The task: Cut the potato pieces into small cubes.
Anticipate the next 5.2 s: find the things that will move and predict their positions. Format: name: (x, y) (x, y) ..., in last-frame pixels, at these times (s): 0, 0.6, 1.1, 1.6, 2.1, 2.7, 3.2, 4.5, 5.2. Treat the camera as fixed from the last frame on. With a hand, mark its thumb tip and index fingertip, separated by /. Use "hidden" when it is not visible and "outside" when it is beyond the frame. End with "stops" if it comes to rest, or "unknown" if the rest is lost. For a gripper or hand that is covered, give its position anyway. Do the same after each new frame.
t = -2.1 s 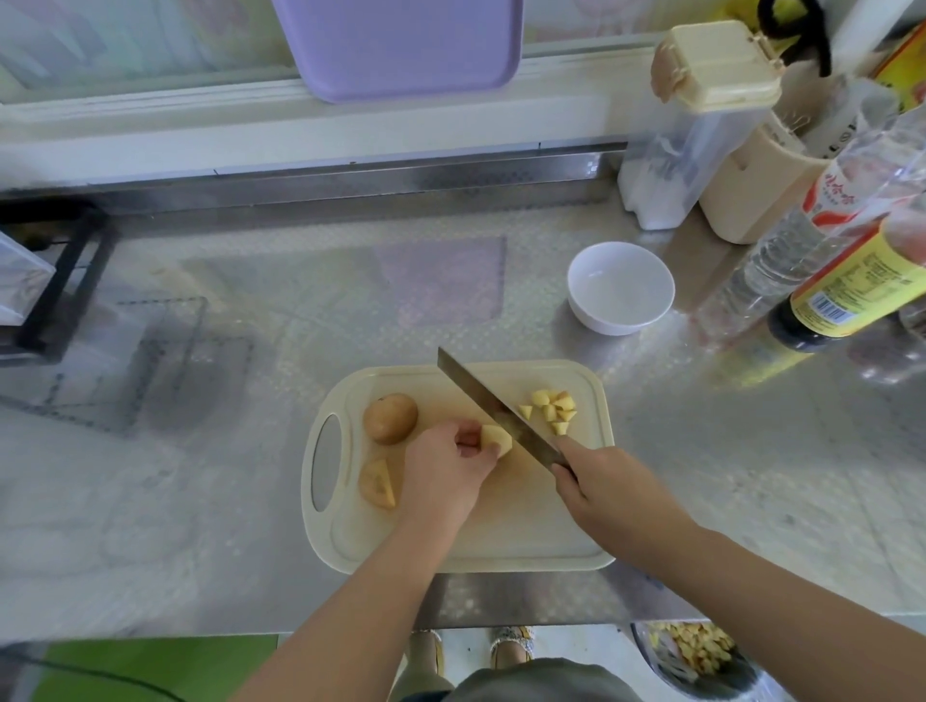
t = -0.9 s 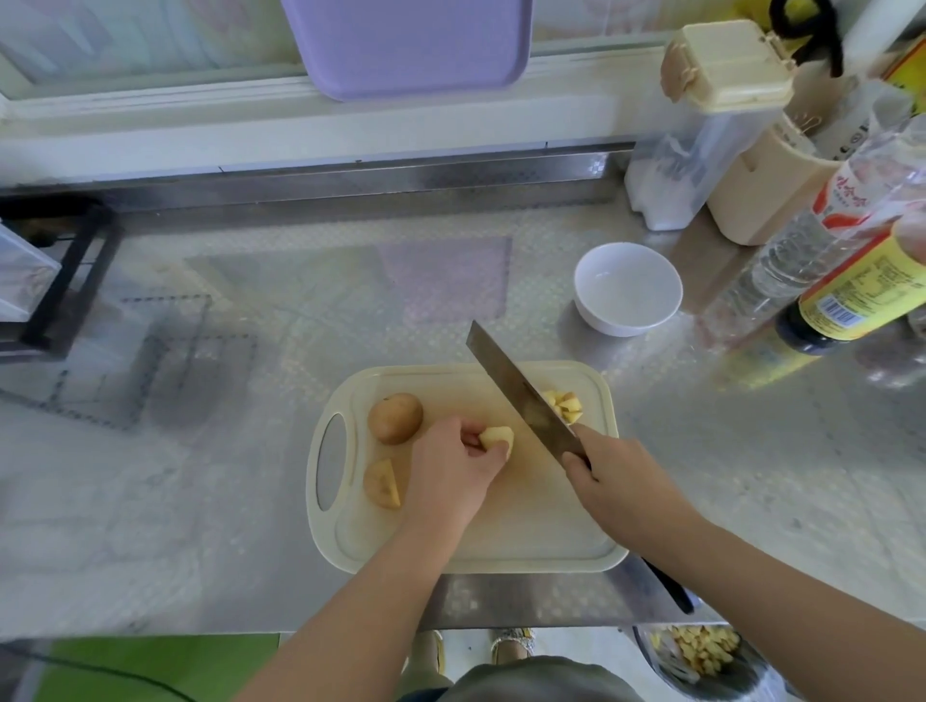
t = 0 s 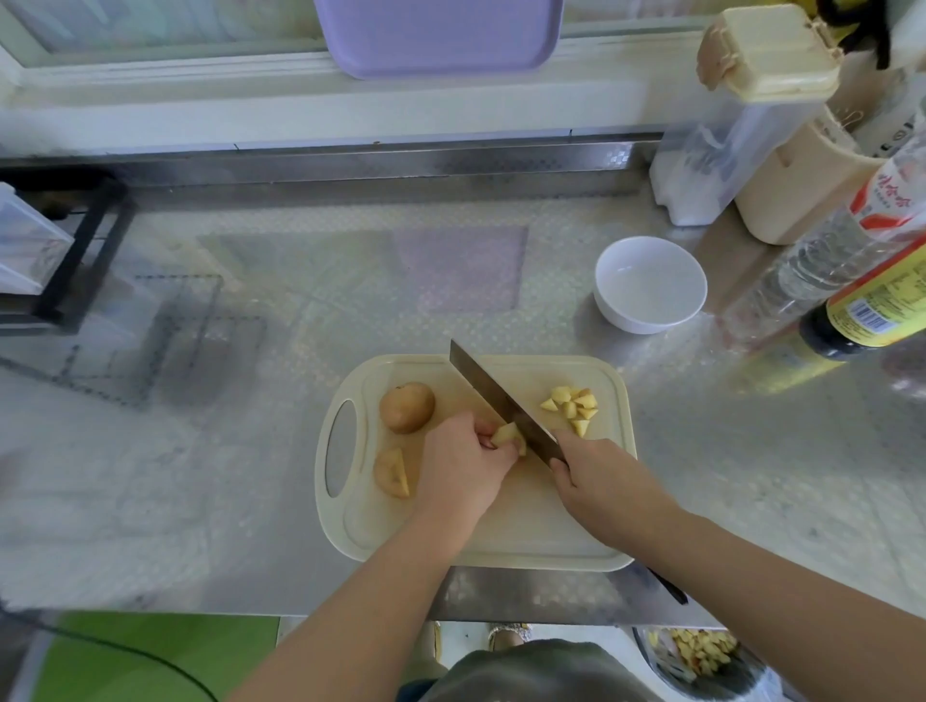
kitchen knife with black handle: (538, 440) (572, 435) (567, 439) (563, 438) (549, 439) (535, 442) (558, 442) (541, 452) (564, 436)
left hand: (517, 439)/(498, 431) (509, 443)/(499, 413) (514, 441)/(513, 420) (492, 450)/(481, 440) (510, 454)/(500, 441) (515, 448)/(500, 443) (517, 459)/(503, 425) (516, 457)/(508, 452) (503, 444)/(503, 421)
right hand: (550, 455)/(546, 456) (583, 453)/(583, 470) (578, 456)/(577, 474) (573, 457)/(575, 476) (563, 462)/(565, 471) (552, 465)/(549, 467) (569, 459)/(568, 473) (554, 474)/(554, 479) (575, 455)/(578, 472)

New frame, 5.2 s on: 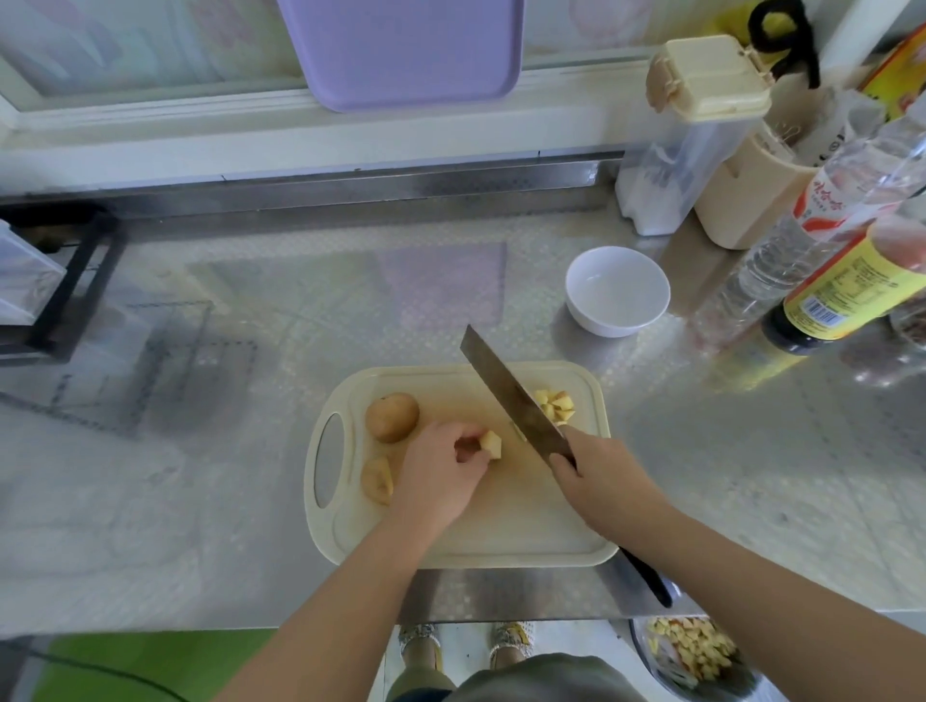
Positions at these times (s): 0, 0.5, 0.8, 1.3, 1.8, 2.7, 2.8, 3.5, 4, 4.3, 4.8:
kitchen knife with black handle: (544, 437) (539, 445) (543, 440) (525, 454) (519, 455) (530, 437) (527, 443) (512, 450) (525, 442) (527, 444) (518, 445)
small yellow potato wedge: (491, 443) (492, 448) (480, 441) (484, 446) (484, 447) (483, 447) (483, 448) (480, 444) (469, 448) (472, 443) (488, 442)
left hand: (486, 448)/(486, 427) (497, 456)/(489, 435) (485, 451)/(480, 432) (484, 448)/(476, 435) (481, 451)/(474, 444) (484, 460)/(481, 446) (487, 463)/(483, 449) (477, 442)/(472, 438) (457, 449)/(464, 437) (469, 448)/(465, 431) (483, 454)/(486, 444)
right hand: (556, 455)/(559, 471) (552, 467)/(553, 481) (557, 462)/(561, 480) (539, 474)/(539, 484) (530, 473)/(531, 489) (541, 452)/(541, 463) (537, 460)/(538, 468) (518, 461)/(518, 478) (533, 454)/(531, 464) (536, 460)/(538, 474) (531, 463)/(534, 470)

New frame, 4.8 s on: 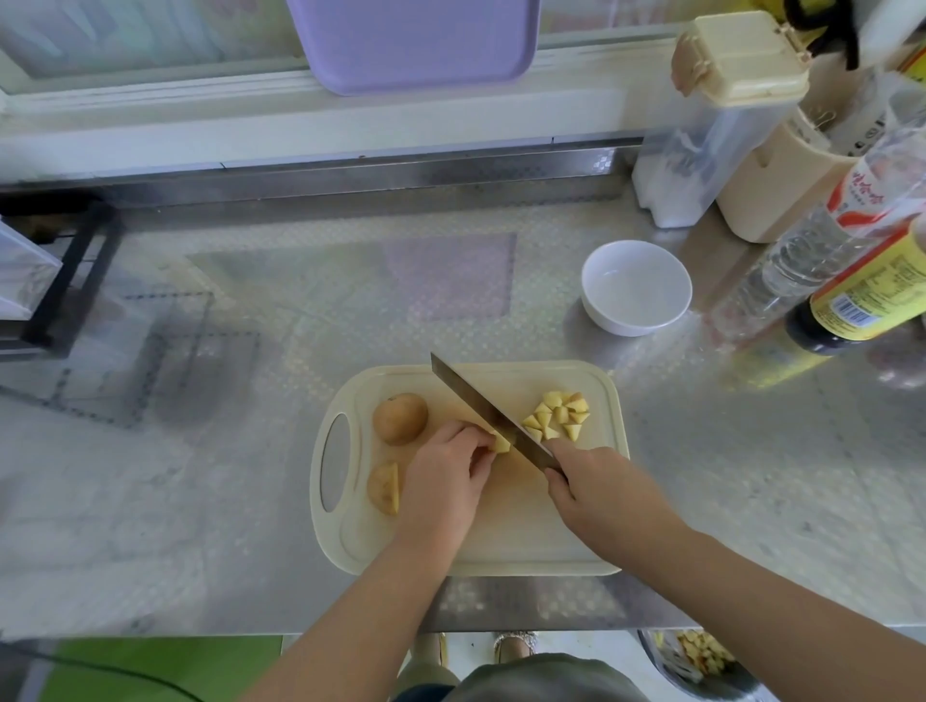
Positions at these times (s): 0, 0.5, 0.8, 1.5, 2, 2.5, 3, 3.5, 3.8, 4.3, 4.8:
kitchen knife with black handle: (531, 449) (524, 447) (542, 441) (531, 456) (510, 442) (535, 453) (521, 455) (534, 443) (563, 428) (585, 417) (611, 404)
small yellow potato wedge: (499, 444) (499, 446) (500, 444) (501, 451) (497, 449) (502, 449) (498, 453) (513, 446) (527, 438) (522, 423) hidden
left hand: (494, 456)/(497, 447) (495, 458)/(495, 451) (504, 459)/(492, 451) (503, 460)/(494, 454) (503, 462)/(491, 453) (497, 460)/(491, 458) (499, 459)/(492, 457) (508, 458)/(500, 457) (537, 442)/(521, 425) (526, 429)/(530, 411) (469, 376)/(468, 359)
right hand: (544, 467)/(547, 474) (538, 461)/(534, 465) (552, 457)/(554, 469) (544, 473)/(544, 484) (526, 457)/(523, 465) (547, 473)/(550, 485) (538, 473)/(536, 475) (547, 465)/(546, 476) (575, 449)/(575, 457) (597, 441)/(601, 458) (624, 424)/(612, 400)

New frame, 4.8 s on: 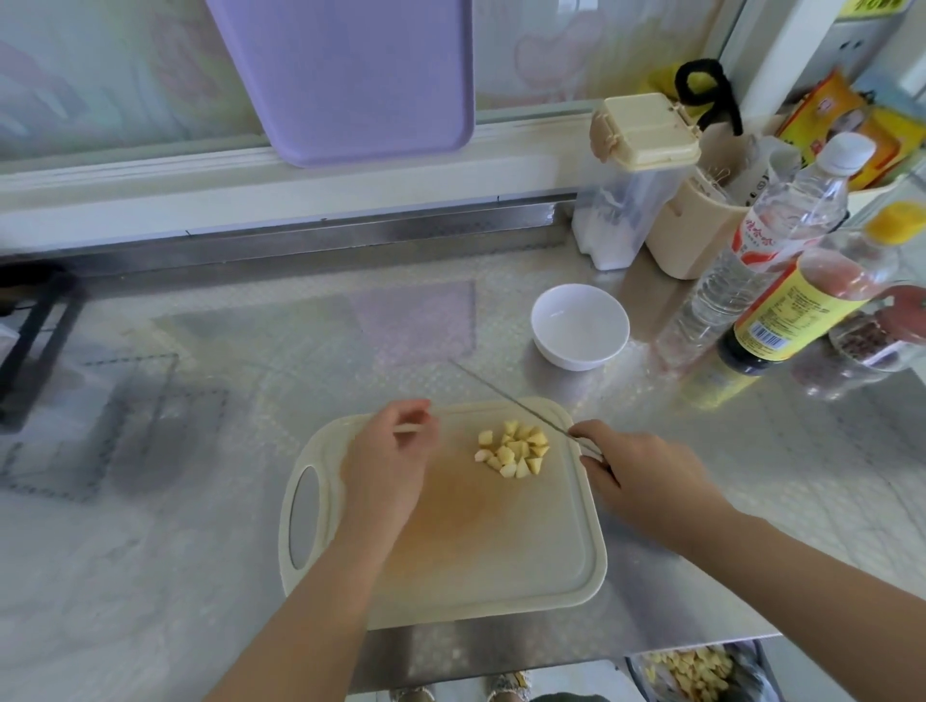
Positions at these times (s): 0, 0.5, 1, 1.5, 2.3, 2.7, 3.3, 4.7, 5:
kitchen knife with black handle: (567, 436) (571, 464) (558, 470) (474, 482) (522, 461) (515, 471) (508, 474) (479, 488) (479, 486)
large skin-on potato piece: (355, 539) (355, 539) (355, 539) (355, 539) (415, 497) (443, 478) (455, 472) (456, 473) (456, 485)
left hand: (432, 419)/(430, 403) (526, 455)/(533, 450) (476, 380)/(496, 376) (371, 493)/(361, 490) (431, 469)/(442, 449) (451, 497)/(458, 470) (461, 479)/(449, 459) (459, 481)/(450, 469) (478, 500)/(460, 474)
right hand: (579, 454)/(568, 432) (610, 501)/(597, 478) (582, 476)/(570, 462) (484, 499)/(478, 504) (532, 478)/(525, 479) (522, 486)/(517, 482) (511, 482)/(511, 487) (490, 506)/(483, 502) (488, 501)/(481, 502)

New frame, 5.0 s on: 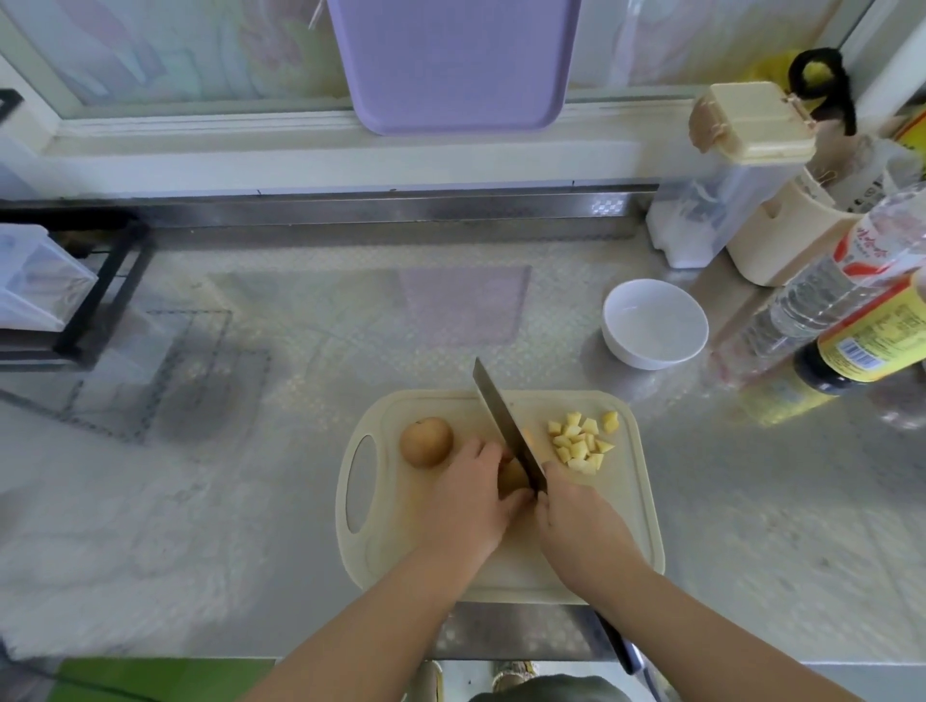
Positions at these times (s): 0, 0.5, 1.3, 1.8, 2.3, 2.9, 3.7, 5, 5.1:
kitchen knife with black handle: (534, 475) (538, 478) (631, 415) (631, 437) (581, 440) (556, 471) (564, 459) (546, 466) (558, 462)
large skin-on potato piece: (514, 472) (519, 466) (528, 458) (506, 469) (504, 456) (514, 461) stops
left hand: (533, 489)/(515, 461) (440, 503)/(429, 482) (526, 452)/(531, 434) (504, 457)/(494, 449) (513, 469)/(491, 437) (524, 465)/(504, 452) (526, 483)/(507, 446) (526, 470)/(511, 448) (527, 473)/(517, 447)
right hand: (543, 491)/(534, 492) (544, 490)/(539, 494) (639, 437)/(647, 456) (636, 448)/(626, 448) (587, 456)/(586, 462) (569, 491)/(562, 476) (569, 474)/(563, 476) (553, 478)/(548, 481) (564, 475)/(560, 480)

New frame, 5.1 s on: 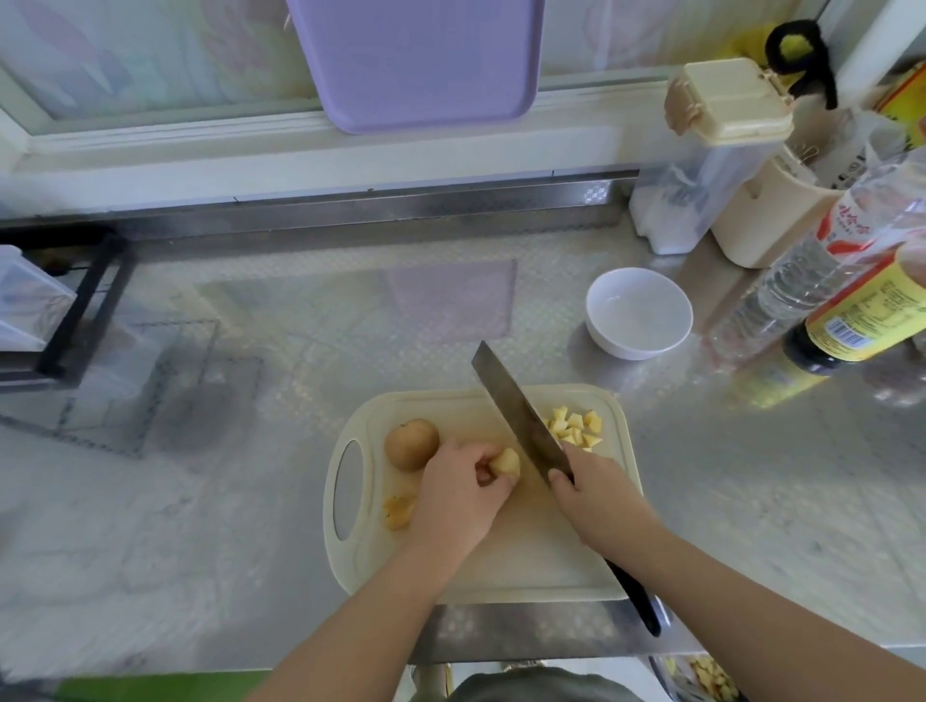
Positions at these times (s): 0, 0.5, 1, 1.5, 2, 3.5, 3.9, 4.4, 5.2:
kitchen knife with black handle: (547, 457) (550, 466) (542, 468) (552, 458) (565, 469) (527, 464) (558, 464) (554, 469) (530, 474)
left hand: (515, 470)/(505, 444) (512, 477)/(505, 459) (513, 476)/(506, 460) (514, 480)/(506, 466) (503, 466)/(497, 446) (506, 461)/(491, 446) (492, 458)/(495, 450) (502, 472)/(492, 450) (490, 461)/(483, 450)
right hand: (552, 470)/(549, 476) (562, 481)/(558, 487) (550, 478)/(546, 485) (554, 471)/(552, 476) (569, 479)/(573, 498) (532, 471)/(532, 481) (562, 475)/(562, 491) (560, 482)/(557, 495) (534, 483)/(534, 497)

